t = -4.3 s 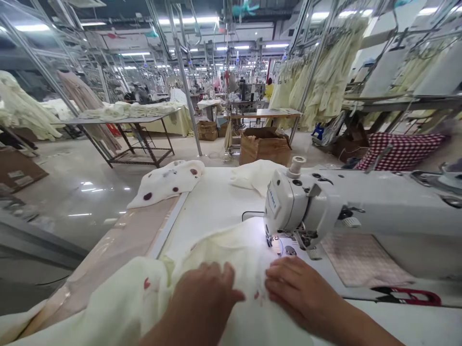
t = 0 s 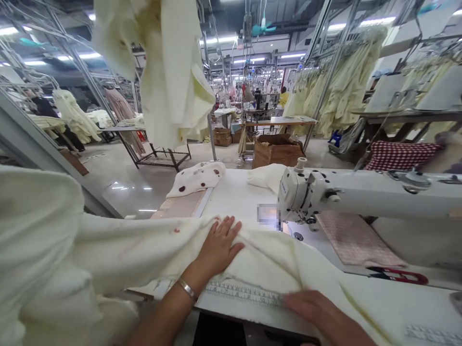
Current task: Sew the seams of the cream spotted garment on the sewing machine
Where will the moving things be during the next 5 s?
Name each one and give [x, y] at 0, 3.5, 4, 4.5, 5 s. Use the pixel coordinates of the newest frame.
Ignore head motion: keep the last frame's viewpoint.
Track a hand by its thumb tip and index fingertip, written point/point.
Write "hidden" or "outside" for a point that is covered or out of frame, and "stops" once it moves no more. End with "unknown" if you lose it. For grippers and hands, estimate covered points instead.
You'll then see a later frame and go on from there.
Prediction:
cream spotted garment: [217, 255] hidden hidden [147, 312] outside

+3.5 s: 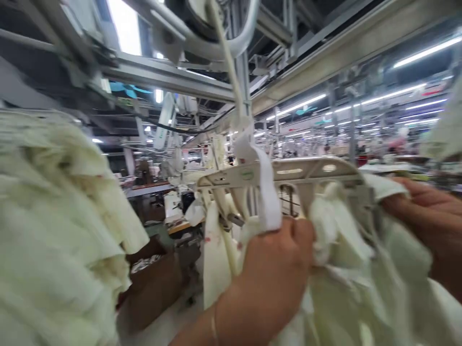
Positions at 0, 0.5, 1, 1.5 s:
cream spotted garment: [318, 279] [343, 320] outside outside
left hand: [298, 249]/[301, 243] [274, 264]/[293, 254] outside outside

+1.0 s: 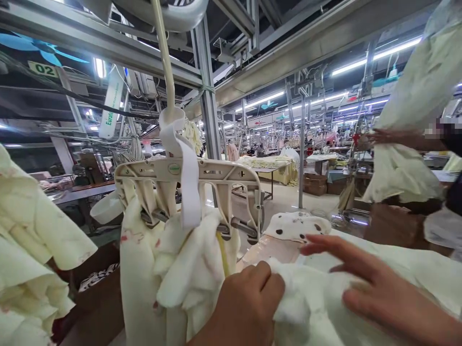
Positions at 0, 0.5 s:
cream spotted garment: [310, 303] [270, 304]
left hand: [263, 301]/[277, 298] [274, 328]/[244, 301]
right hand: [330, 289]/[309, 239] [283, 282]/[290, 290]

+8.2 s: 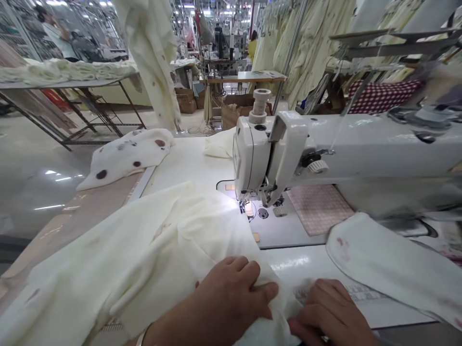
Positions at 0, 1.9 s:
cream spotted garment: [173, 259] [166, 248]
left hand: [274, 312]/[272, 291] [229, 220]/[231, 197]
right hand: [295, 312]/[301, 323] [256, 260]/[247, 257]

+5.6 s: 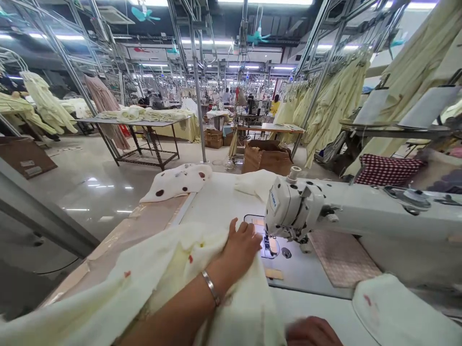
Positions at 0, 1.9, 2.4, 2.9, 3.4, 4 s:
cream spotted garment: [188, 279] [200, 259] [199, 233] [196, 237] [180, 283] [175, 301]
left hand: [259, 240]/[257, 241] [284, 315]/[283, 289] [265, 252]/[260, 244] [261, 250]/[260, 239] [259, 270]/[253, 271] [258, 278]/[262, 277]

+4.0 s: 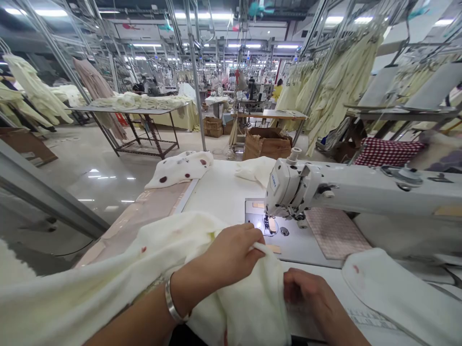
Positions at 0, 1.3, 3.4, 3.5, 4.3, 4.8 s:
cream spotted garment: [184, 269] [189, 262] [181, 265] [181, 266] [193, 272] [197, 266]
left hand: [258, 250]/[261, 249] [266, 237]/[251, 254] [267, 296]/[268, 301] [263, 278]/[275, 289] [254, 221]/[257, 229] [239, 228]/[236, 235]
right hand: [290, 278]/[286, 300] [273, 283]/[263, 278] unknown

